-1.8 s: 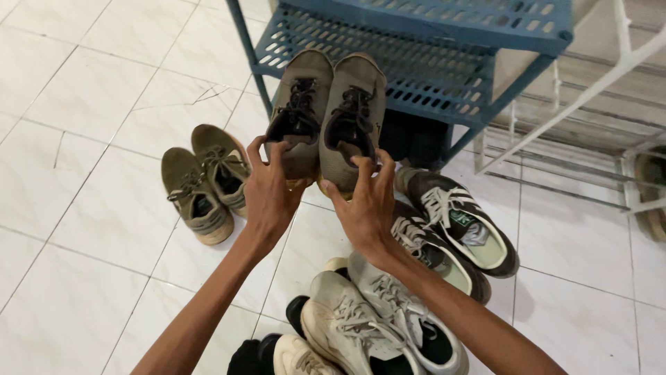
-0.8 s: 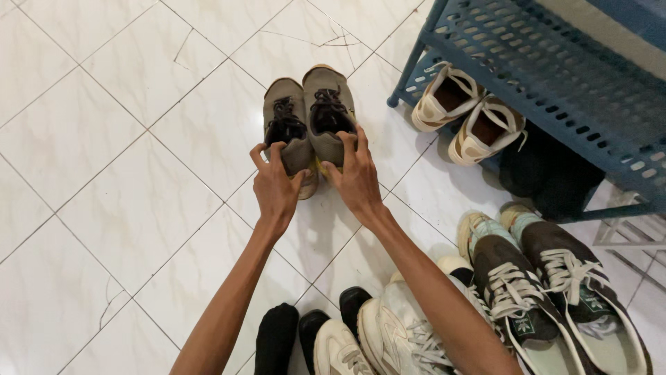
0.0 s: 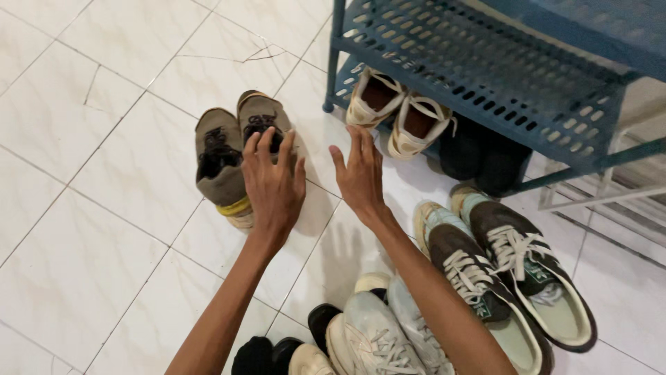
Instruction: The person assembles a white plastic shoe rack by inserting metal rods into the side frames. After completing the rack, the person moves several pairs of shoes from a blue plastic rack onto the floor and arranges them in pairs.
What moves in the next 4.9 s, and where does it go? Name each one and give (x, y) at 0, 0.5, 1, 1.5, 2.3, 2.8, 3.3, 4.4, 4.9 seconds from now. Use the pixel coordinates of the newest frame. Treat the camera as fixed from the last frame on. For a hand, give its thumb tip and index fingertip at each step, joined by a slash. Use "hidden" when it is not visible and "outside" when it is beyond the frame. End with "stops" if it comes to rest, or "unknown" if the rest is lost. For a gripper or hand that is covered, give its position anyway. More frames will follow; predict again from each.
black slide sandal (left): (463, 149) (463, 149) (452, 147) (445, 149) (459, 155) (464, 175) (420, 171) (42, 264) (110, 271)
black slide sandal (right): (503, 165) (503, 165) (490, 155) (488, 158) (514, 172) (528, 203) (504, 207) (117, 229) (151, 238)
left hand: (300, 162)/(290, 132) (411, 168)/(419, 138) (441, 178)/(448, 156) (455, 174)/(449, 158) (457, 188)/(451, 176) (464, 206)/(455, 188) (424, 213)/(407, 190) (98, 306)/(66, 307) (152, 296)/(131, 297)
right hand: (332, 149)/(348, 125) (445, 154)/(458, 145) (464, 172)/(496, 164) (454, 173)/(489, 172) (473, 191)/(499, 185) (481, 221)/(503, 210) (449, 229)/(480, 207) (146, 286)/(149, 252) (171, 283)/(174, 257)

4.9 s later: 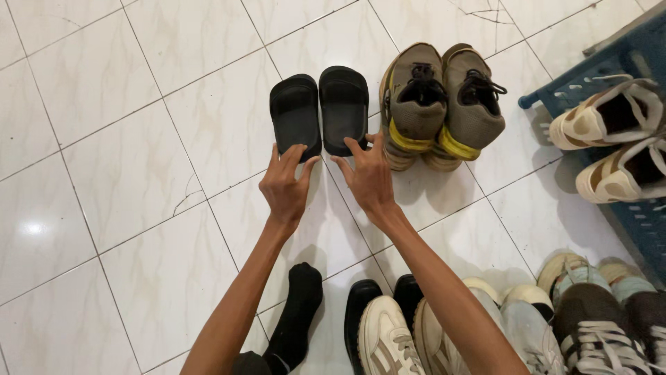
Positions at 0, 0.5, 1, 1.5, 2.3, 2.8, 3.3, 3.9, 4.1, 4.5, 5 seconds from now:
black slide sandal (left): (296, 117) (309, 116) (315, 120) (288, 119) stops
tan and white sneaker (left shoe): (606, 115) (606, 115) (606, 115) (606, 115) (606, 115) (595, 119) (605, 119) (596, 125) (589, 125) (531, 99) (314, 70)
tan and white sneaker (right shoe): (626, 171) (626, 171) (626, 171) (626, 171) (626, 171) (617, 166) (626, 171) (640, 175) (641, 178) (593, 147) (402, 81)
left hand: (318, 158)/(304, 147) (329, 165)/(320, 158) (336, 172)/(328, 167) (377, 131)/(374, 125) (553, 157)/(579, 123) (548, 147)/(576, 118) (550, 146)/(570, 129) (535, 163)/(555, 137) (521, 169)/(544, 141) (474, 161)/(489, 131) (320, 139)/(309, 108)
right hand: (333, 157)/(348, 138) (350, 168)/(359, 152) (356, 171)/(362, 158) (391, 138)/(399, 127) (585, 182)/(631, 171) (569, 177)/(609, 172) (576, 187)/(606, 184) (567, 202)/(604, 193) (560, 211)/(599, 202) (508, 203)/(549, 192) (370, 158)/(396, 131)

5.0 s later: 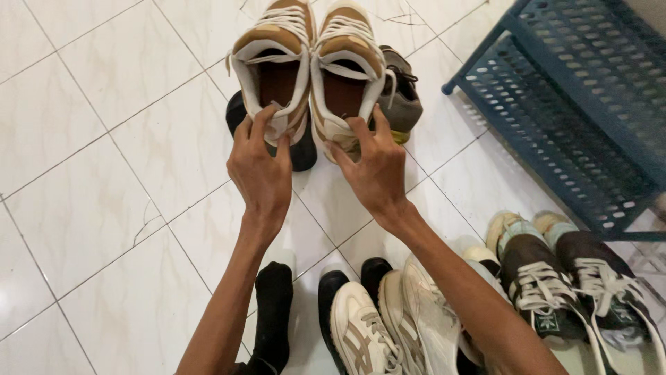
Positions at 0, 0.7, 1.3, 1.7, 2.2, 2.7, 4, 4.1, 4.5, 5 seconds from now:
tan and white sneaker (left shoe): (273, 71) (269, 113) (272, 117) (274, 114) (278, 116) (253, 135) (253, 135) (253, 135) hidden hidden
tan and white sneaker (right shoe): (348, 77) (315, 103) (317, 108) (319, 105) (322, 107) (301, 124) (301, 124) (301, 124) (301, 124) hidden
left hand: (286, 132)/(273, 105) (283, 150)/(270, 138) (287, 152)/(280, 138) (290, 149)/(283, 139) (297, 147)/(285, 135) (318, 138)/(306, 117) (597, 249)/(617, 238) (609, 256)/(630, 247) (652, 279)/(665, 270) outside
right hand: (331, 146)/(350, 120) (313, 152)/(318, 133) (320, 151)/(322, 131) (324, 149)/(326, 130) (318, 147)/(330, 127) (345, 149)/(356, 140) (634, 267)/(635, 270) (646, 279)/(647, 283) outside outside

